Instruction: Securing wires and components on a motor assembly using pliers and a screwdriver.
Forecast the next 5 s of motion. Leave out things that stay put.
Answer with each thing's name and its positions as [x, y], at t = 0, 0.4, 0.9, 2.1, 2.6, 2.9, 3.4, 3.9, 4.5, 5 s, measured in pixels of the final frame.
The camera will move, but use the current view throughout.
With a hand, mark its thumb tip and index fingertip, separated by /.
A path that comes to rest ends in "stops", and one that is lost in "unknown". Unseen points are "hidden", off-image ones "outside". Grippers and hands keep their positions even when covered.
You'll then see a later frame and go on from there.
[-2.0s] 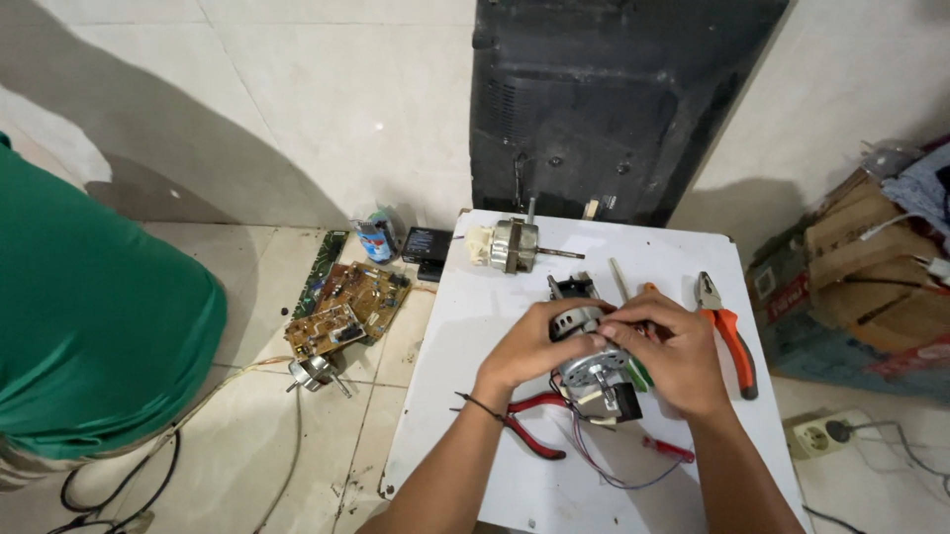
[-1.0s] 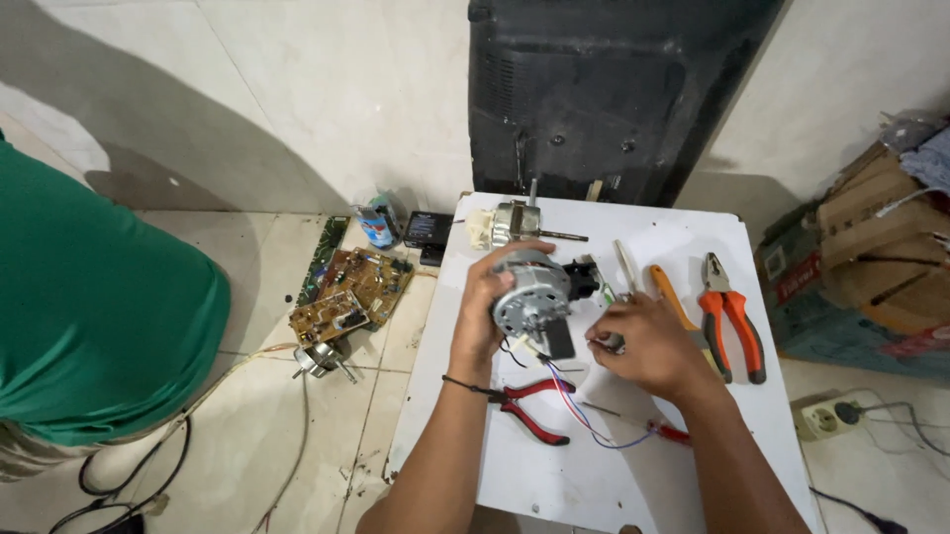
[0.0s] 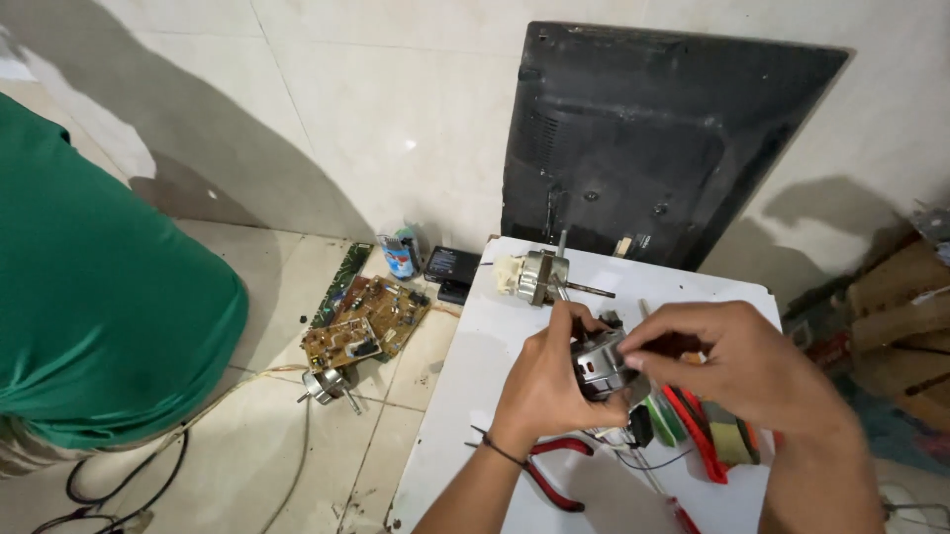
left hand: [623, 401]/[590, 330] [628, 396]/[584, 327] [626, 400]/[586, 326] [625, 398]/[580, 330] [623, 398]/[580, 327] [626, 395]/[580, 325] [624, 390]/[576, 326] [628, 392]/[575, 328] [618, 390]/[573, 317] [626, 397]/[580, 320]
right hand: [646, 368]/[626, 354] [634, 375]/[621, 369] [638, 378]/[635, 368] [649, 377]/[629, 371] [622, 377]/[628, 367] [633, 376]/[632, 364] [634, 373]/[633, 368] [629, 379]/[609, 363] [595, 385]/[582, 383] [592, 380]/[592, 371]

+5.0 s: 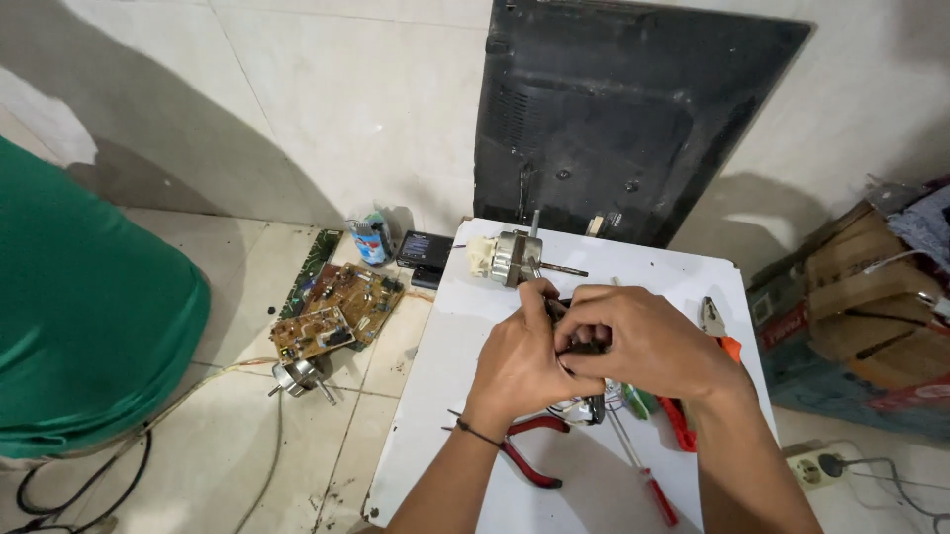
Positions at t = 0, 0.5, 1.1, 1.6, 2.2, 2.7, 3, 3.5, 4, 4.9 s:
silver fan motor with wires and black capacitor: [579, 356] [579, 350] [575, 342] [574, 340] stops
left hand: [601, 375]/[555, 301] [606, 379]/[553, 304] [598, 366]/[547, 302] [601, 371]/[547, 302] [599, 370]/[546, 305] [599, 371]/[546, 303] [599, 369]/[543, 302] [597, 368]/[542, 299] [617, 357]/[538, 302] [563, 342]/[537, 288]
right hand: [568, 359]/[568, 351] [586, 354]/[578, 342] [600, 346]/[597, 338] [607, 352]/[600, 341] [598, 353]/[596, 339] [593, 349]/[600, 340] [606, 348]/[602, 340] [608, 328]/[609, 324] [619, 360]/[600, 375] [686, 459]/[680, 461]

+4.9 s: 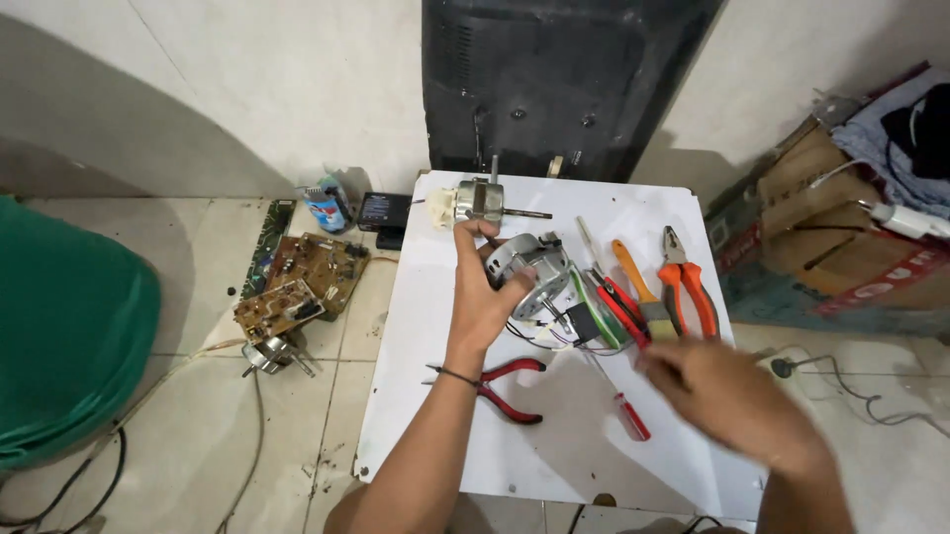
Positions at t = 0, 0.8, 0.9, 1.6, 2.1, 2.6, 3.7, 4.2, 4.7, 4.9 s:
silver fan motor with wires and black capacitor: [530, 273] [538, 290] [540, 288] [539, 290] [538, 290] [539, 293] [541, 287] [546, 297] stops
red-handled screwdriver: [617, 395] [722, 384] [665, 365] [574, 340] [573, 344] [578, 338] [583, 340] [584, 341] [578, 341] [572, 341]
left hand: [525, 279]/[494, 228] [508, 255]/[514, 247] [513, 258]/[514, 247] [511, 256]/[512, 244] [509, 257]/[511, 243] [515, 257]/[512, 244] [518, 258]/[513, 242] stops
right hand: [648, 373]/[643, 376] [713, 401]/[723, 377] [656, 391]/[662, 361] [585, 369]/[597, 346] [578, 371]/[591, 346] [569, 366]/[596, 333] [581, 359]/[592, 341] [590, 352]/[599, 336] [580, 359]/[584, 326] [577, 352]/[562, 359]

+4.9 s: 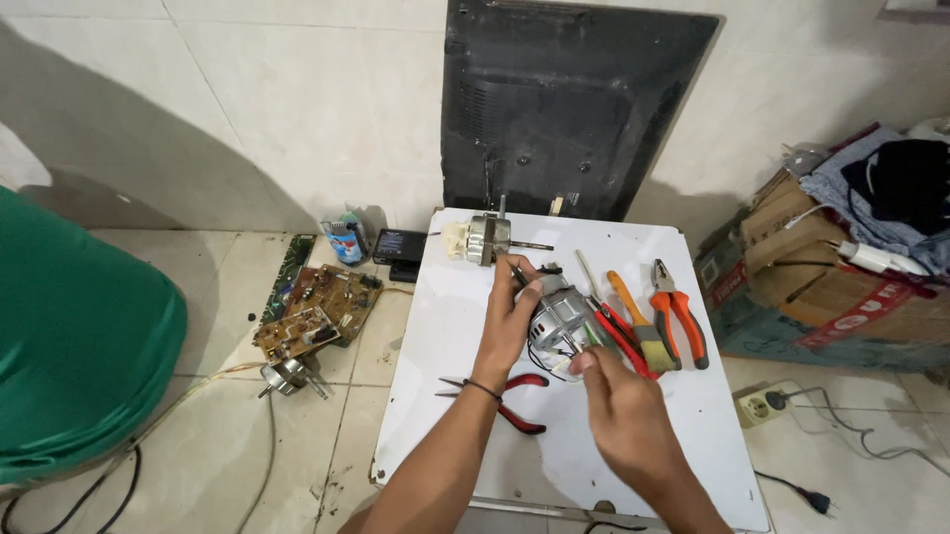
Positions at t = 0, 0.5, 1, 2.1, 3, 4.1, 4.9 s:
left hand: [537, 289]/[535, 273] [541, 292]/[537, 275] [539, 292]/[540, 278] [552, 295]/[573, 272] [551, 298]/[571, 279] [552, 308]/[575, 281] [563, 304]/[579, 281]
right hand: [586, 366]/[573, 373] [594, 358]/[566, 375] [596, 348]/[579, 375] [599, 380]/[593, 333] [583, 358]/[563, 366] [583, 375]/[557, 371] [590, 359]/[590, 389]

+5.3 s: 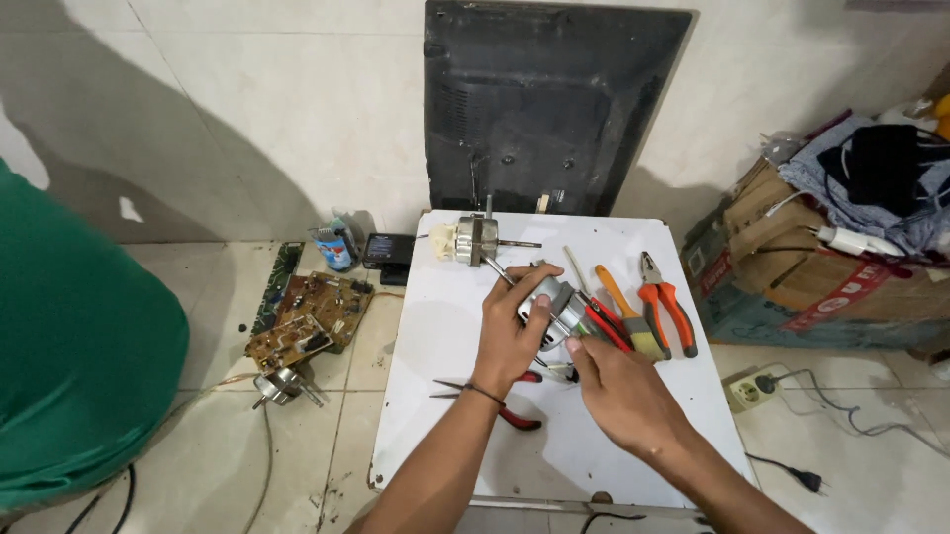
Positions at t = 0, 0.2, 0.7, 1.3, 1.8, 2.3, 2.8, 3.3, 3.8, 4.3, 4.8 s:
silver fan motor with wires and black capacitor: [552, 309] [551, 309] [556, 313] [556, 318] [506, 300] [484, 296] [487, 296] [498, 300] [516, 299] [520, 311] [492, 302]
red-handled screwdriver: [573, 343] [569, 336] [580, 340] [634, 323] [612, 330] [605, 373] [589, 388] stops
left hand: [547, 301]/[560, 272] [546, 306]/[563, 274] [556, 301]/[570, 277] [520, 284]/[560, 275] [469, 271]/[520, 255] [446, 270]/[492, 249] [445, 267]/[493, 251] [458, 266]/[497, 228] [469, 259]/[511, 229] [515, 279]/[538, 255] [466, 271]/[488, 259]
right hand: [576, 350]/[581, 376] [572, 343]/[595, 399] [577, 334]/[605, 385] [595, 341]/[601, 313] [613, 345]/[605, 332] [586, 381]/[600, 377] [575, 345]/[572, 339] [531, 334]/[529, 267] [529, 341]/[534, 272] [526, 350]/[540, 291] [586, 330]/[574, 309]

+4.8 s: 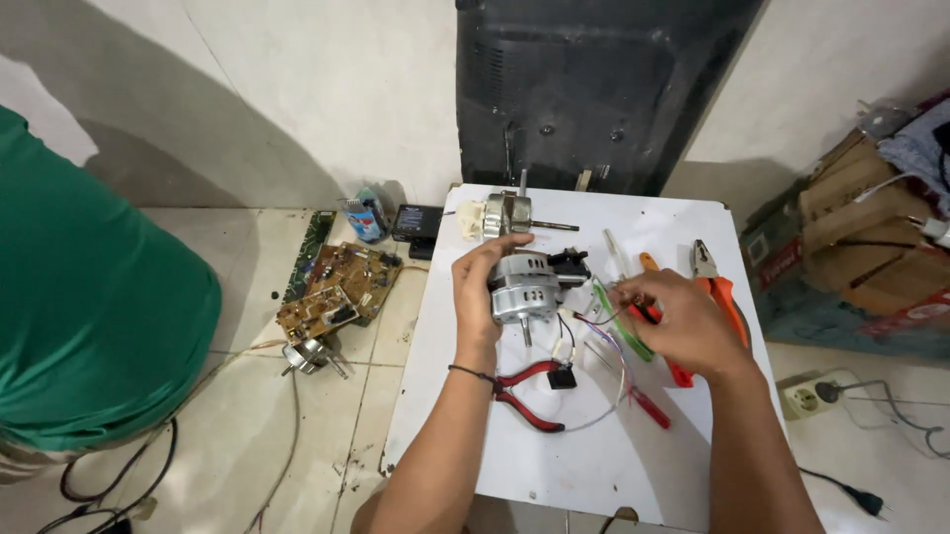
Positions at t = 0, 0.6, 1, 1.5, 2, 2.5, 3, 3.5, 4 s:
silver fan motor with wires and black capacitor: [522, 286] [524, 286] [534, 285] [547, 288] [548, 287] [553, 292] [554, 296] [543, 293] [543, 295]
left hand: [496, 251]/[521, 239] [497, 249]/[521, 237] [505, 257]/[534, 240] [519, 262]/[543, 242] [521, 262]/[546, 244] [529, 263]/[554, 245] [529, 264]/[560, 255] [517, 262]/[548, 257] [515, 262]/[543, 258]
right hand: [628, 321]/[616, 296] [623, 347]/[621, 338] [626, 280]/[630, 262] [556, 321]/[554, 308] [555, 319]/[555, 306] [561, 318]/[565, 306] [599, 284]/[595, 285] [606, 321]/[608, 307] [560, 424]/[545, 420]

